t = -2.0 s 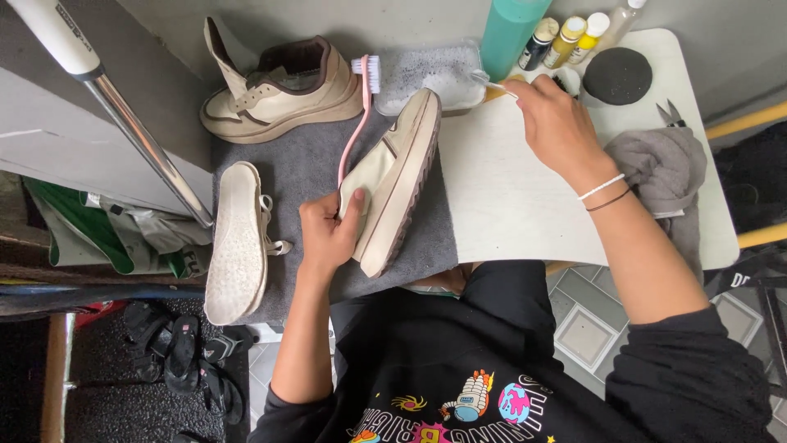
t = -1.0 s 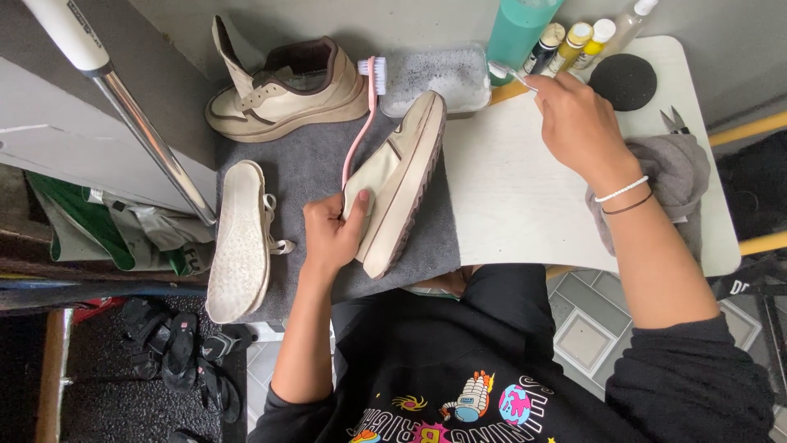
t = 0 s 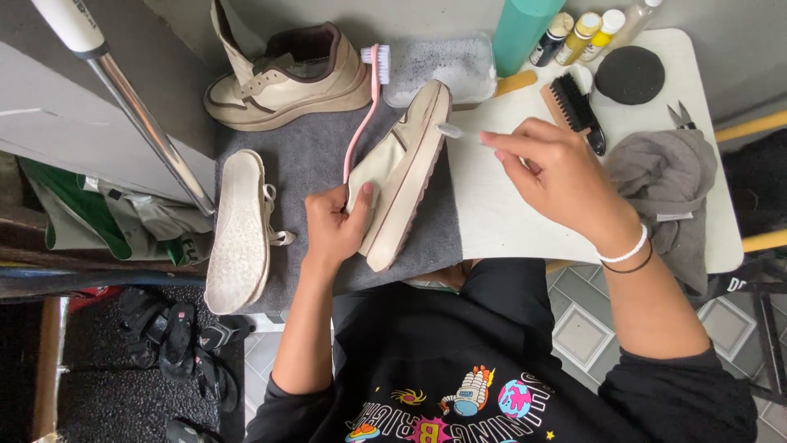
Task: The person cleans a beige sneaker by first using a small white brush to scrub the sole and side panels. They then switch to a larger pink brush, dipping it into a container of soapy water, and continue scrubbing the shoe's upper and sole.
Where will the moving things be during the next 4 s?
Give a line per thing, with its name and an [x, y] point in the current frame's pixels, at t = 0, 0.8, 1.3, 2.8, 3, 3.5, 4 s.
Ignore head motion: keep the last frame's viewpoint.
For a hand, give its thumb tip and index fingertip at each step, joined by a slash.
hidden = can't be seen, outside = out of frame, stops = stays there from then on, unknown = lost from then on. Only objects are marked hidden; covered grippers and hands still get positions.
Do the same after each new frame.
beige sneaker: [401, 175] [410, 178] [412, 177] [388, 206] [392, 212] [370, 212] [371, 212]
small white toothbrush: [477, 138] [493, 114] [468, 174] [527, 110] [543, 89] [523, 81] [522, 71]
left hand: [364, 185]/[351, 224] [376, 187]/[357, 228] [380, 186]/[359, 228] [364, 247]/[356, 286] [367, 250]/[364, 289] [354, 245]/[336, 289] [355, 245]/[333, 287]
right hand: [506, 152]/[483, 140] [519, 129]/[501, 127] [496, 187]/[477, 184] [534, 130]/[535, 119] [556, 113]/[550, 101] [548, 103]/[529, 83] [556, 88]/[530, 77]

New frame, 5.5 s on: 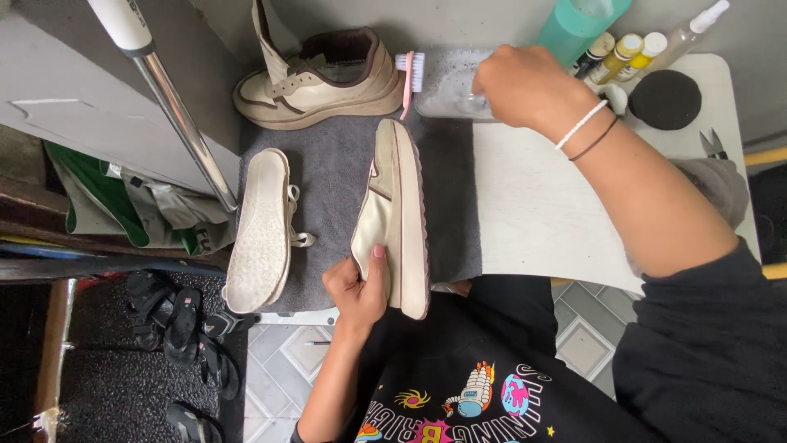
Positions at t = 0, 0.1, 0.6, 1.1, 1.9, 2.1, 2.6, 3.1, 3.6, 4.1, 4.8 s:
beige sneaker: [393, 219] [394, 221] [393, 219] [394, 219] [395, 219] [396, 218] [394, 218] [389, 233] [387, 230] [384, 230] [400, 190]
small white toothbrush: [475, 97] hidden hidden hidden [558, 105] [555, 107] [563, 135] stops
pink long-handled brush: [407, 103] [407, 103] [407, 103] [407, 103] [407, 103] [407, 103] [407, 103] [402, 121] [419, 102] [545, 97] [523, 96]
left hand: [377, 250]/[356, 291] [377, 251]/[356, 291] [377, 250]/[354, 290] [377, 250]/[354, 290] [376, 249]/[357, 290] [375, 248]/[373, 286] [374, 251]/[373, 286] [370, 274]/[369, 306] [388, 277]/[372, 306] [384, 261]/[369, 279] [401, 214]/[378, 262]
right hand: [513, 88]/[477, 95] [506, 83]/[465, 85] [511, 94]/[497, 110] [534, 92]/[524, 105] [568, 111]/[555, 99] [559, 117]/[553, 107] [503, 121]/[498, 108] [395, 129]/[393, 133] [392, 109]/[384, 112] [529, 97]/[524, 88] [526, 97]/[528, 118]

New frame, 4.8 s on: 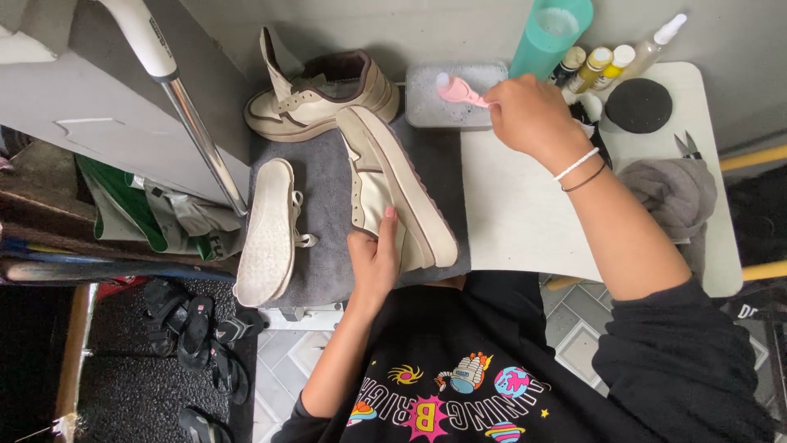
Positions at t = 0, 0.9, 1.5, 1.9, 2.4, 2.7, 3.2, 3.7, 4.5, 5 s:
pink long-handled brush: [486, 103] [496, 93] [497, 116] [496, 115] [452, 141] [438, 174] [448, 183] [481, 210] [457, 198] [477, 208]
left hand: [392, 212]/[372, 256] [392, 206]/[388, 251] [411, 194]/[399, 179] [409, 204]/[393, 181] [418, 204]/[399, 181] [425, 203]/[402, 176] [421, 204]/[405, 180] stops
right hand: [505, 105]/[508, 124] [509, 105]/[496, 103] [509, 115]/[499, 117] [505, 120]/[496, 114] [469, 152]/[453, 145] [452, 181]/[438, 175] [466, 194]/[451, 190] [500, 223]/[483, 213] [479, 213]/[458, 201] [502, 223]/[478, 212]

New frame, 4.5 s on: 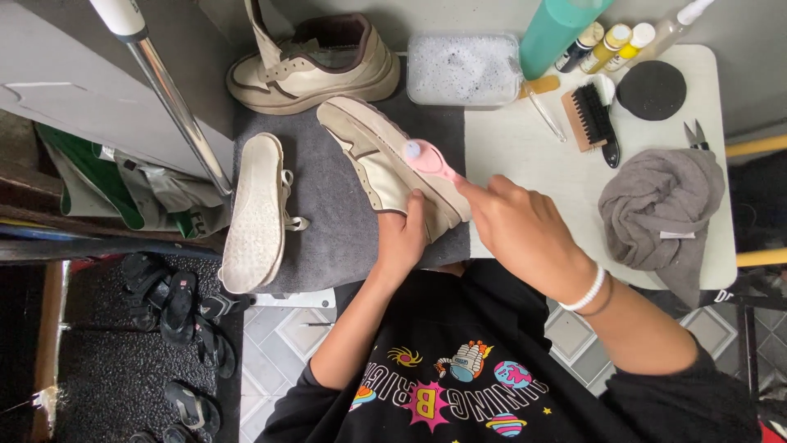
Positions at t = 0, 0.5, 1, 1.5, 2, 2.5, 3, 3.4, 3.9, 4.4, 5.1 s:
pink long-handled brush: [459, 181] [480, 193] [500, 208] [483, 187] [479, 201] [483, 205] [407, 131] [422, 154] [422, 140] [408, 134] [430, 148]
right hand: [482, 197]/[459, 183] [506, 209]/[480, 196] [527, 225]/[499, 210] [508, 209]/[495, 186] [509, 226]/[490, 203] [518, 228]/[492, 213] [440, 160]/[419, 144] [457, 176]/[431, 159] [455, 159]/[427, 142] [444, 152]/[415, 141] [463, 167]/[435, 151]

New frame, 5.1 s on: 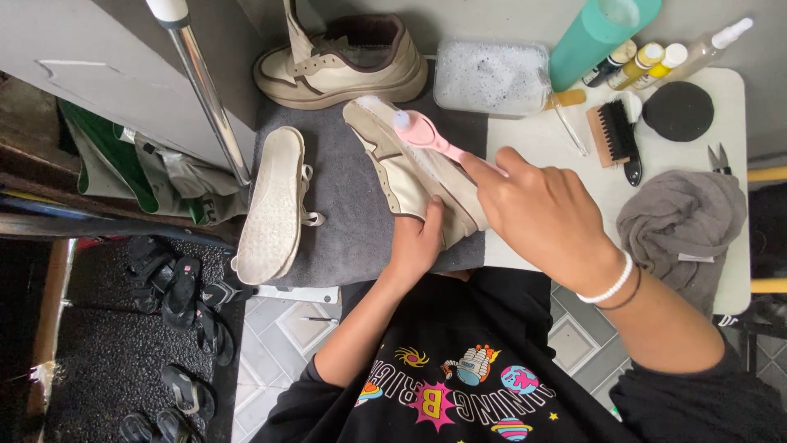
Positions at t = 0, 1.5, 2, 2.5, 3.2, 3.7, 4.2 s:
pink long-handled brush: [459, 155] [415, 126] [436, 142] [474, 189] [490, 206] [517, 231] [526, 245]
left hand: [436, 192]/[423, 166] [437, 188]/[423, 162] [433, 191]/[422, 164] [437, 192]/[426, 168] [432, 197]/[424, 167] [432, 197]/[425, 172] [430, 195]/[429, 198]
right hand: [491, 176]/[463, 159] [453, 153]/[420, 133] [470, 168]/[444, 150] [507, 213]/[483, 196] [523, 239]/[497, 208] [549, 268]/[525, 232] [553, 281]/[533, 245]

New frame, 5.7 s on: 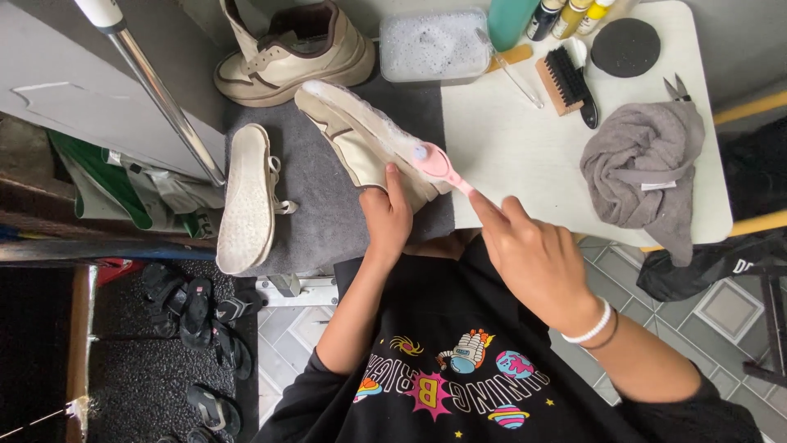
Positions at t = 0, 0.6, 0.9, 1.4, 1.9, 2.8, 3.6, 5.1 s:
pink long-handled brush: [466, 188] [452, 172] [437, 164] [454, 168] [420, 145] [345, 89] [328, 74] [412, 139]
right hand: [495, 220]/[473, 197] [481, 197]/[459, 179] [467, 184]/[444, 169] [485, 186]/[463, 174] [453, 162]/[426, 151] [376, 98]/[357, 100] [355, 65]/[375, 86] [440, 155]/[415, 142]

